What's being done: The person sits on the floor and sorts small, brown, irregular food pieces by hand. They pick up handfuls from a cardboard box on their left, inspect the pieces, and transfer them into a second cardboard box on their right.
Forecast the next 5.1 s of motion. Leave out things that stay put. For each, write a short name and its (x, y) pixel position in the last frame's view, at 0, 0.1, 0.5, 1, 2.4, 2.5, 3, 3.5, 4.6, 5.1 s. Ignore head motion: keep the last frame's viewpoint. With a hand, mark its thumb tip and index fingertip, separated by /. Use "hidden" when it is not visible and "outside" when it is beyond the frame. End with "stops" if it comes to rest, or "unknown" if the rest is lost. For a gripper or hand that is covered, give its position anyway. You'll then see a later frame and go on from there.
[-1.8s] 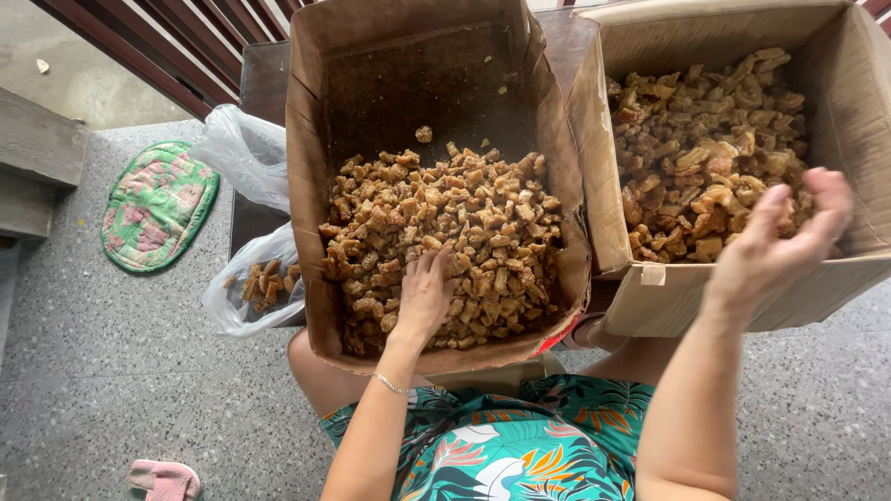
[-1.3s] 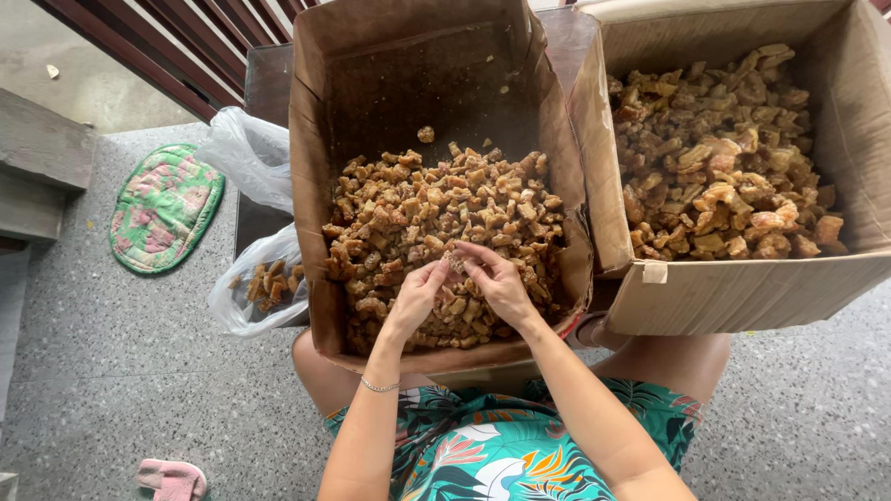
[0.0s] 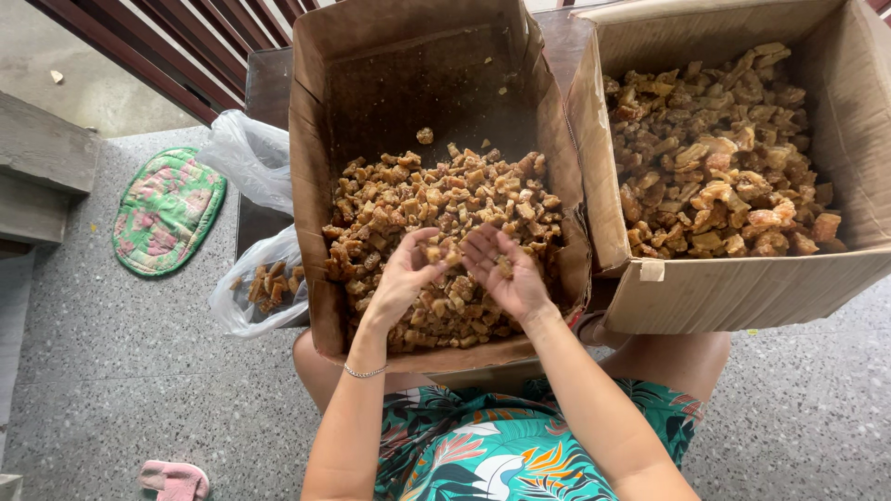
handful of brown food pieces: (503, 266) (487, 272) (496, 270) (487, 276) (492, 282) (492, 283) (504, 261) (513, 262) (501, 268) (497, 269)
left hand: (445, 263)/(438, 232) (459, 263)/(456, 229) (460, 266)/(461, 234) (467, 270)/(467, 255) (467, 256)/(473, 252) (466, 254)/(475, 265) (423, 257)/(424, 247) (465, 298)/(456, 266) (491, 263)/(491, 226) (439, 298)/(430, 265)
right hand: (505, 233)/(484, 228) (488, 241)/(466, 238) (500, 258)/(482, 242) (480, 262)/(468, 255) (491, 255)/(482, 265) (491, 255)/(479, 273) (505, 251)/(498, 246) (523, 244)/(512, 236) (511, 246)/(489, 244) (507, 250)/(490, 241)

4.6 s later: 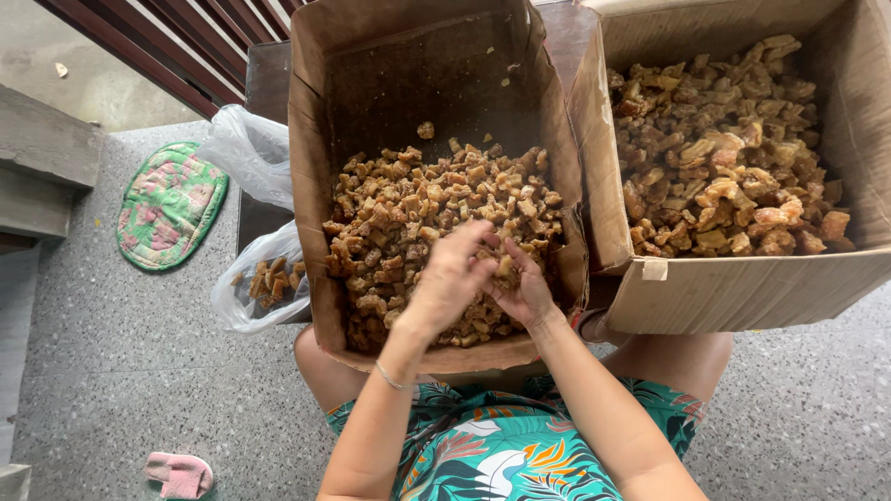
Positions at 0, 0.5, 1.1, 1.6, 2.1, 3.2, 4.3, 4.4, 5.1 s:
handful of brown food pieces: (501, 266) (496, 267) (499, 272) (505, 270) (512, 261) (487, 284) (491, 270) (492, 268) (506, 264)
left hand: (491, 261)/(491, 224) (439, 296)/(430, 262) (484, 280)/(496, 251) (496, 242)/(495, 205) (464, 289)/(460, 252) (473, 272)/(478, 246) (463, 259)/(462, 239) (463, 259)/(468, 238) (425, 250)/(423, 234)
right hand: (511, 243)/(488, 241) (507, 248)/(490, 239) (521, 234)/(481, 235) (518, 235)/(482, 230) (533, 233)/(516, 220) (491, 255)/(475, 257) (509, 242)/(483, 239) (514, 241)/(487, 237) (518, 237)/(500, 233)

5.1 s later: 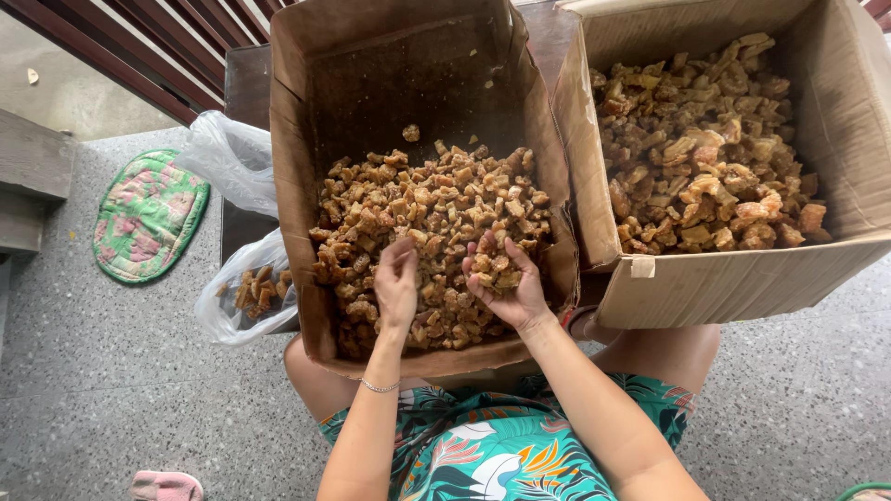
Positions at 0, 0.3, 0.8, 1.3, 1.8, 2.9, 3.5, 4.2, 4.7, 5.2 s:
handful of brown food pieces: (496, 266) (627, 185) hidden hidden hidden hidden hidden hidden hidden hidden
handful of brown food pieces: hidden hidden hidden hidden hidden (490, 262) (495, 273) (482, 275) (483, 282) (487, 270)
left hand: (415, 254)/(411, 239) (409, 263)/(408, 250) (411, 265)/(409, 250) (358, 233)/(331, 219) (384, 245)/(366, 228) (479, 272)/(473, 255) (405, 236)/(443, 233) (457, 262)/(455, 252) (462, 263)/(466, 251) (452, 260)/(459, 248)
right hand: (507, 239)/(489, 235) (664, 161)/(641, 157) (812, 19)/(796, 13) (501, 235)/(489, 238) (506, 236)/(490, 236) (496, 244)/(482, 244) (507, 238)/(480, 242) (476, 262)/(470, 254) (480, 257)/(468, 255) (496, 248)/(480, 251)

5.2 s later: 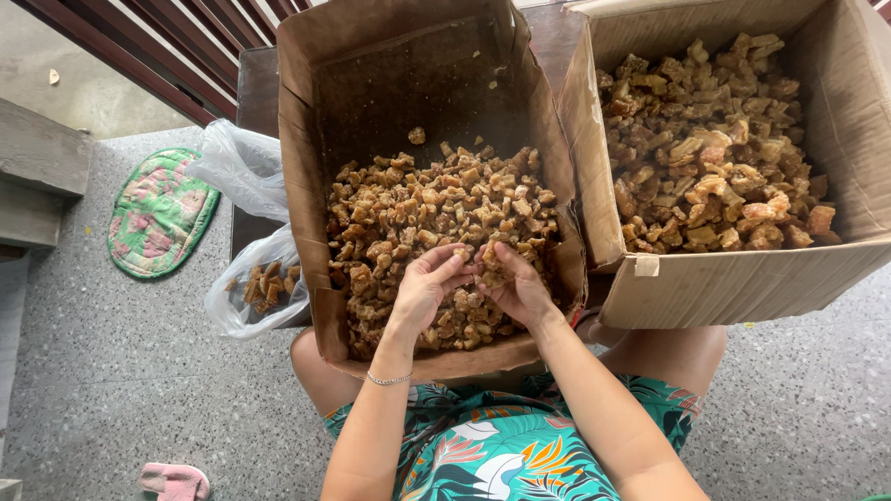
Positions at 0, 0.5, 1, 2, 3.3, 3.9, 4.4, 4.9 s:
handful of brown food pieces: (493, 267) (504, 264) (499, 263) (515, 257) (502, 263) (707, 146) hidden hidden
left hand: (458, 256)/(465, 244) (379, 238)/(379, 217) (405, 258)/(408, 243) (432, 263)/(427, 220) (457, 249)/(462, 237) (424, 257)/(424, 244) (450, 288)/(452, 270) (460, 287)/(444, 259)
right hand: (502, 245)/(486, 248) (522, 233)/(495, 232) (523, 233)/(495, 236) (537, 231)/(507, 227) (528, 235)/(495, 233) (780, 117)/(726, 110) (631, 124)/(630, 110) (487, 237)/(498, 200)

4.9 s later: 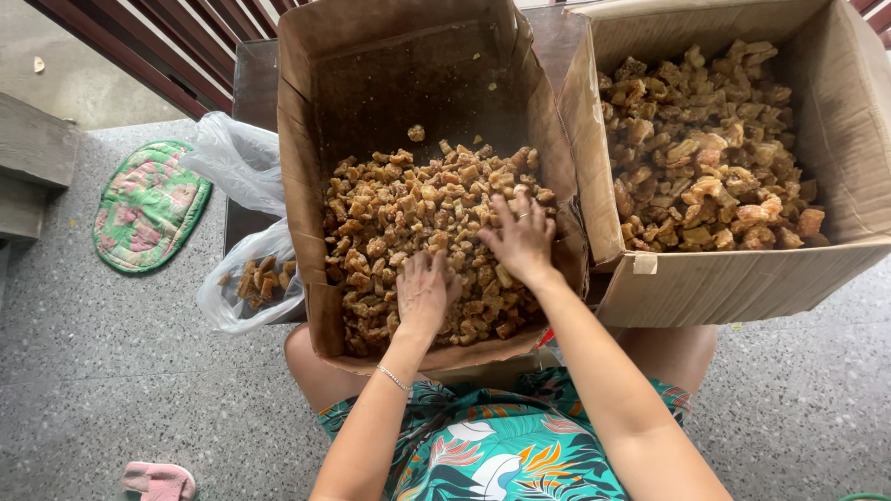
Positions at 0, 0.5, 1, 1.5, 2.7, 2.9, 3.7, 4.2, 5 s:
handful of brown food pieces: hidden (476, 242) (471, 274) (473, 277) (510, 256) (516, 256) (491, 262) (522, 250) (495, 259)
left hand: (458, 283)/(442, 255) (426, 263)/(436, 240) (456, 267)/(455, 241) (464, 279)/(459, 251) (460, 270)/(453, 224) (464, 281)/(464, 232) (466, 263)/(473, 226) (435, 257)/(446, 238) (457, 254)/(458, 242)
right hand: (485, 233)/(497, 196) (489, 236)/(481, 226) (470, 251)/(451, 247) (474, 258)/(465, 256) (533, 230)/(504, 232) (545, 229)/(509, 226) (507, 232)/(470, 231) (549, 226)/(520, 221) (532, 228)/(490, 226)

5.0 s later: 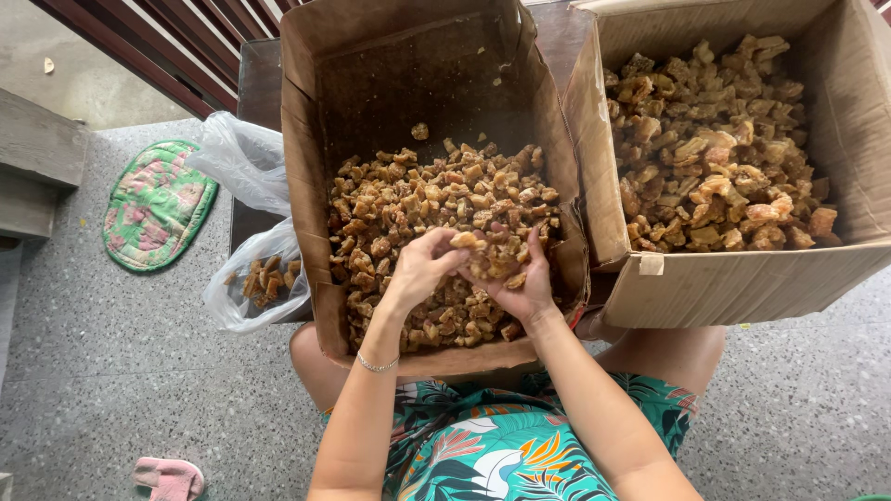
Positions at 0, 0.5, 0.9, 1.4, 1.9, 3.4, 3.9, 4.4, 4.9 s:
handful of brown food pieces: (500, 259) (507, 259) (502, 265) (484, 279) (484, 281) (480, 278) (486, 279) (489, 269) (497, 271)
left hand: (461, 254)/(463, 241) (480, 277)/(482, 260) (453, 256)/(461, 249) (457, 257)/(461, 247) (461, 262)/(464, 246) (453, 255)/(459, 249) (458, 260)/(461, 250) (467, 264)/(467, 247) (484, 274)/(485, 260)
right hand: (538, 228)/(495, 226) (528, 228)/(498, 223) (514, 234)/(493, 236) (473, 261)/(463, 257) (479, 259)/(473, 258) (479, 263)/(474, 260) (485, 251)/(480, 254) (518, 235)/(469, 241) (522, 235)/(474, 236)

